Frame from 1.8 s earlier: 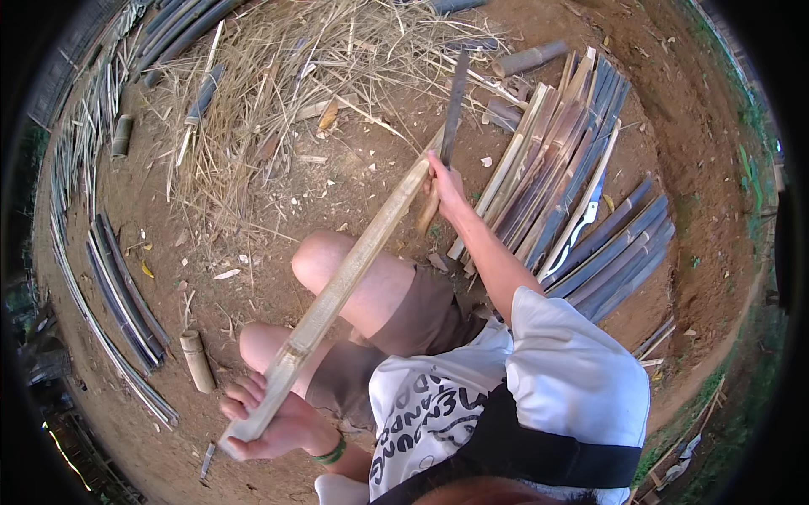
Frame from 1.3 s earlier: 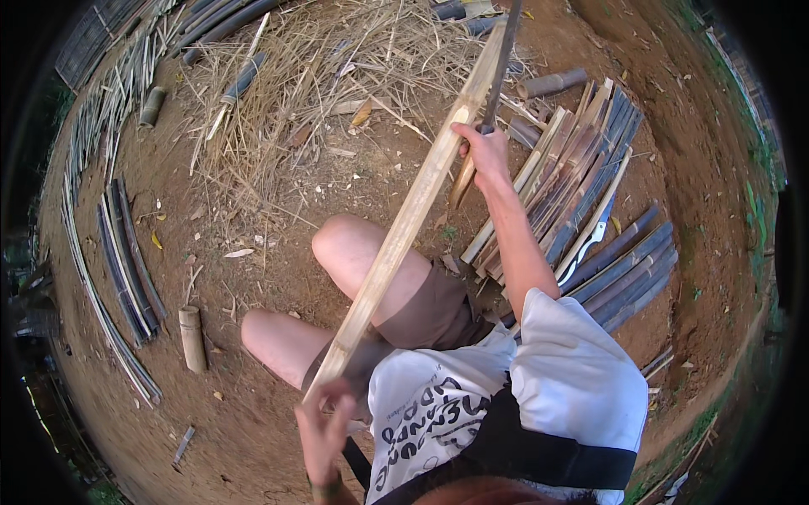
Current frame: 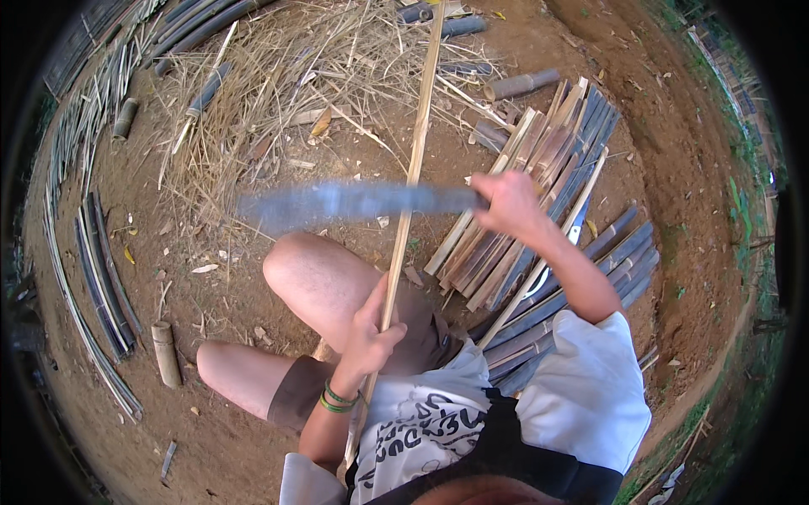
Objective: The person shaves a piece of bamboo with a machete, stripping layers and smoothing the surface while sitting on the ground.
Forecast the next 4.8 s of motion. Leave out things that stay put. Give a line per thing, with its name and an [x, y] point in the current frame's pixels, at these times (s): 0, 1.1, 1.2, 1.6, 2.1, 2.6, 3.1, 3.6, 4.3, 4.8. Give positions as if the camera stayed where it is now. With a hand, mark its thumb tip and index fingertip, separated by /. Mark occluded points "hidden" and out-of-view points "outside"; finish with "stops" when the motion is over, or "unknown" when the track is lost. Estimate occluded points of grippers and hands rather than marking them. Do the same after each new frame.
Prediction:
machete with wooden handle: [392, 198] [388, 186] [398, 136] [385, 178] [428, 71] [431, 56] [504, 1] [408, 177] [431, 73] [447, 49]
left hand: [402, 328]/[388, 272] [395, 345]/[382, 288] [395, 346]/[383, 289] [395, 348]/[388, 294] [394, 345]/[385, 288] [394, 345]/[382, 290] [394, 348]/[384, 297] [399, 345]/[389, 298] [403, 345]/[392, 297] [405, 350]/[394, 298]
right hand: [477, 200]/[482, 200] [479, 186]/[483, 178] [486, 171]/[489, 163] [488, 163]/[490, 158] [501, 117]/[502, 112] [502, 102]/[502, 99] [527, 60]/[531, 56] [490, 164]/[492, 154] [510, 113]/[515, 106] [523, 91]/[524, 83]

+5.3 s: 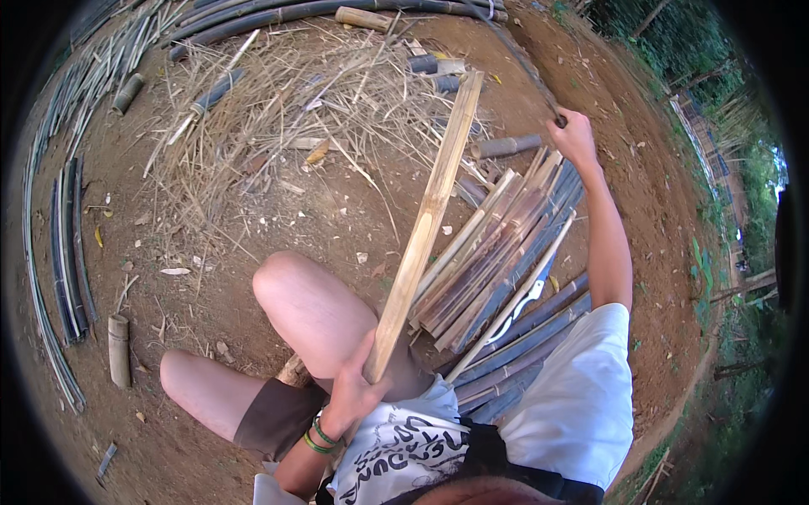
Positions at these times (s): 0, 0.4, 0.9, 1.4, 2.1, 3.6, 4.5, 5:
machete with wooden handle: [525, 66] [469, 160] [483, 155] [401, 219] [361, 289] [422, 134] [497, 61] [384, 300]
long split bamboo slat: [415, 258] [431, 269] [416, 258] [392, 255] [393, 261] [390, 256] [389, 254] [398, 257]
left hand: [394, 374]/[378, 327] [408, 370]/[381, 338] [391, 367]/[376, 342] [378, 368]/[381, 343] [375, 378]/[380, 351] [370, 381]/[376, 354] [373, 384]/[374, 357] [384, 374]/[374, 344]
right hand: [550, 124]/[554, 123] [540, 172]/[540, 166] [530, 185]/[534, 180] [471, 254]/[478, 250] [448, 279]/[449, 271] [484, 195]/[484, 191] [524, 114]/[530, 117] [461, 281]/[465, 273]

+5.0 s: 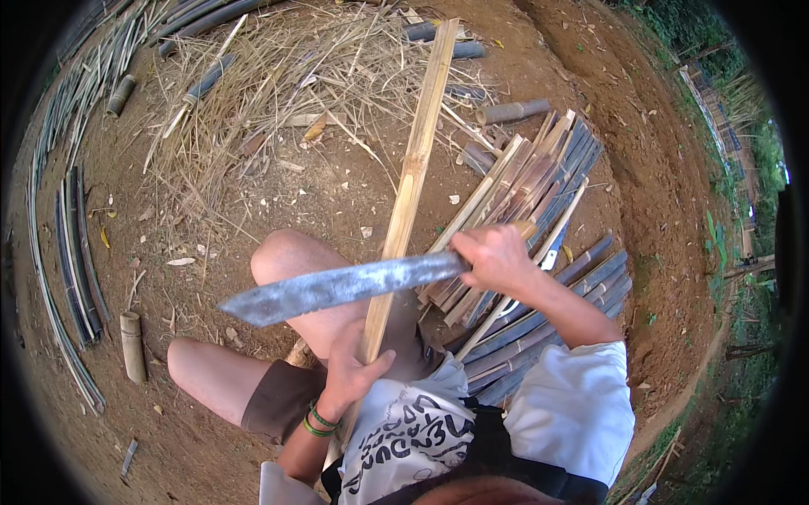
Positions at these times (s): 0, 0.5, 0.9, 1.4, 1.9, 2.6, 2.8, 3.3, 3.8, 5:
machete with wooden handle: [386, 275] [389, 255] [398, 226] [436, 120] [400, 206] [403, 186] [400, 184] [401, 179] [405, 167] [425, 84]
long split bamboo slat: [399, 230] [409, 225] [395, 254] [410, 237] [404, 239] [403, 231] [403, 234] [402, 228] [407, 238] [399, 234]
left hand: [388, 354]/[377, 322] [392, 351]/[379, 322] [388, 348]/[377, 316] [390, 353]/[379, 320] [387, 356]/[379, 320] [390, 352]/[382, 318] [390, 352]/[382, 318] [386, 353]/[379, 319] [389, 360]/[382, 326] [382, 369]/[379, 335]
right hand: [466, 253]/[471, 244] [472, 249]/[475, 236] [479, 231]/[482, 219] [499, 191]/[502, 182] [487, 201]/[489, 195] [487, 189]/[486, 175] [485, 188]/[485, 176] [483, 205]/[486, 199] [491, 176]/[492, 172] [502, 116]/[507, 114]

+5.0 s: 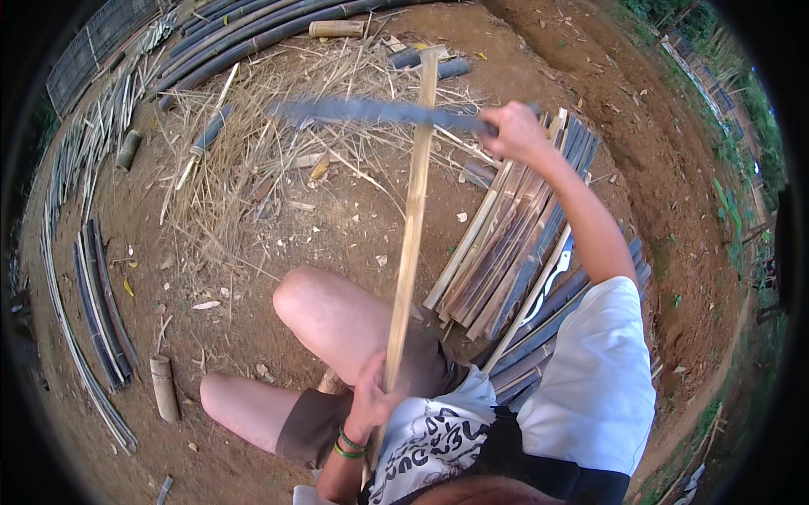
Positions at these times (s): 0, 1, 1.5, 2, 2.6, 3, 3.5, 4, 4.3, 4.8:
machete with wooden handle: [411, 114] [500, 57] [460, 165] [380, 165] [377, 175] [403, 106] [457, 35] [371, 232] [365, 205] [367, 239]
long split bamboo slat: [408, 259] [410, 255] [386, 248] [387, 247] [390, 242] [393, 241] [395, 242] [385, 260] [381, 250] [385, 268]
left hand: [408, 388]/[401, 355] [389, 377]/[400, 357] [380, 337]/[385, 334] [392, 358]/[388, 340] [390, 372]/[388, 356] [390, 381]/[387, 365] [394, 388]/[396, 372] [388, 362]/[400, 335] [389, 363]/[399, 331] [391, 370]/[402, 338]
right hand: [488, 130]/[492, 128] [444, 107]/[457, 119] [438, 176]/[461, 187] [454, 209]/[460, 203] [462, 181]/[463, 175] [478, 140]/[481, 138] [497, 97]/[500, 97] [447, 221]/[453, 216] [445, 211]/[450, 201] [444, 217]/[449, 207]

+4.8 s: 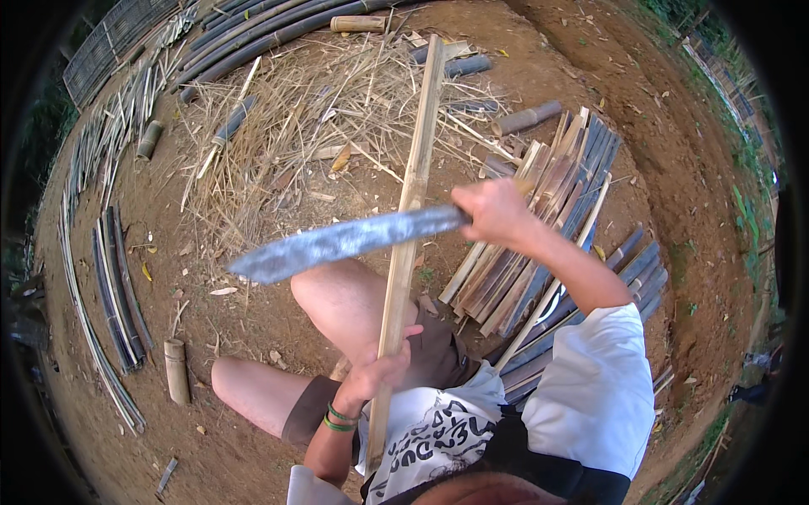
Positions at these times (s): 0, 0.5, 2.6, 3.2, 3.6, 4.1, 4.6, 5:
machete with wooden handle: [386, 229] [408, 134] [424, 46] [446, 49] [357, 95] [435, 130] [482, 102] [397, 307]
long split bamboo slat: [402, 258] [410, 246] [346, 245] [113, 257] [141, 248] [373, 243] [399, 262] [412, 255]
left hand: [401, 360]/[415, 328] [405, 358]/[408, 314] [346, 341]/[364, 327] [36, 152]/[64, 161] [89, 285]/[112, 266] [385, 398]/[392, 366] [392, 381]/[385, 349] [418, 330]/[415, 312]
right hand: [463, 209]/[468, 200] [474, 158]/[478, 158] [385, 74]/[395, 82] [388, 64]/[400, 74] [314, 126]/[316, 140] [391, 152]/[384, 152] [452, 121]/[448, 141] [469, 292]/[471, 280]

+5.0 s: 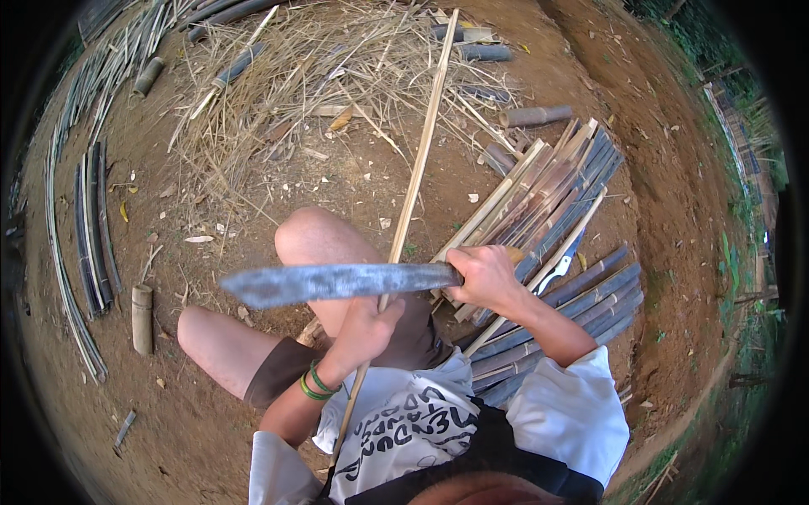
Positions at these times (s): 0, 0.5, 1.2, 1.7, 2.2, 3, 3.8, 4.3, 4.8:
machete with wooden handle: [379, 278] [375, 231] [385, 219] [400, 218] [436, 117] [485, 61] [382, 241] [421, 125] [449, 79]
long split bamboo slat: [403, 227] [400, 200] [405, 192] [420, 188] [406, 209] [419, 223] [399, 197] [398, 198] [404, 193]
left hand: [398, 305]/[398, 286] [390, 297]/[390, 270] [385, 308]/[388, 279] [383, 322]/[387, 296] [379, 346]/[384, 320] [376, 366]/[381, 343] [393, 296]/[374, 280] [391, 303]/[372, 287] [389, 310]/[373, 295]
right hand: [455, 275]/[459, 262] [470, 227]/[476, 219] [487, 200]/[491, 193] [486, 208]/[493, 202] [507, 171]/[515, 167] [539, 123]/[543, 119] [436, 247]/[466, 227] [464, 184]/[493, 180] [490, 133]/[518, 138]

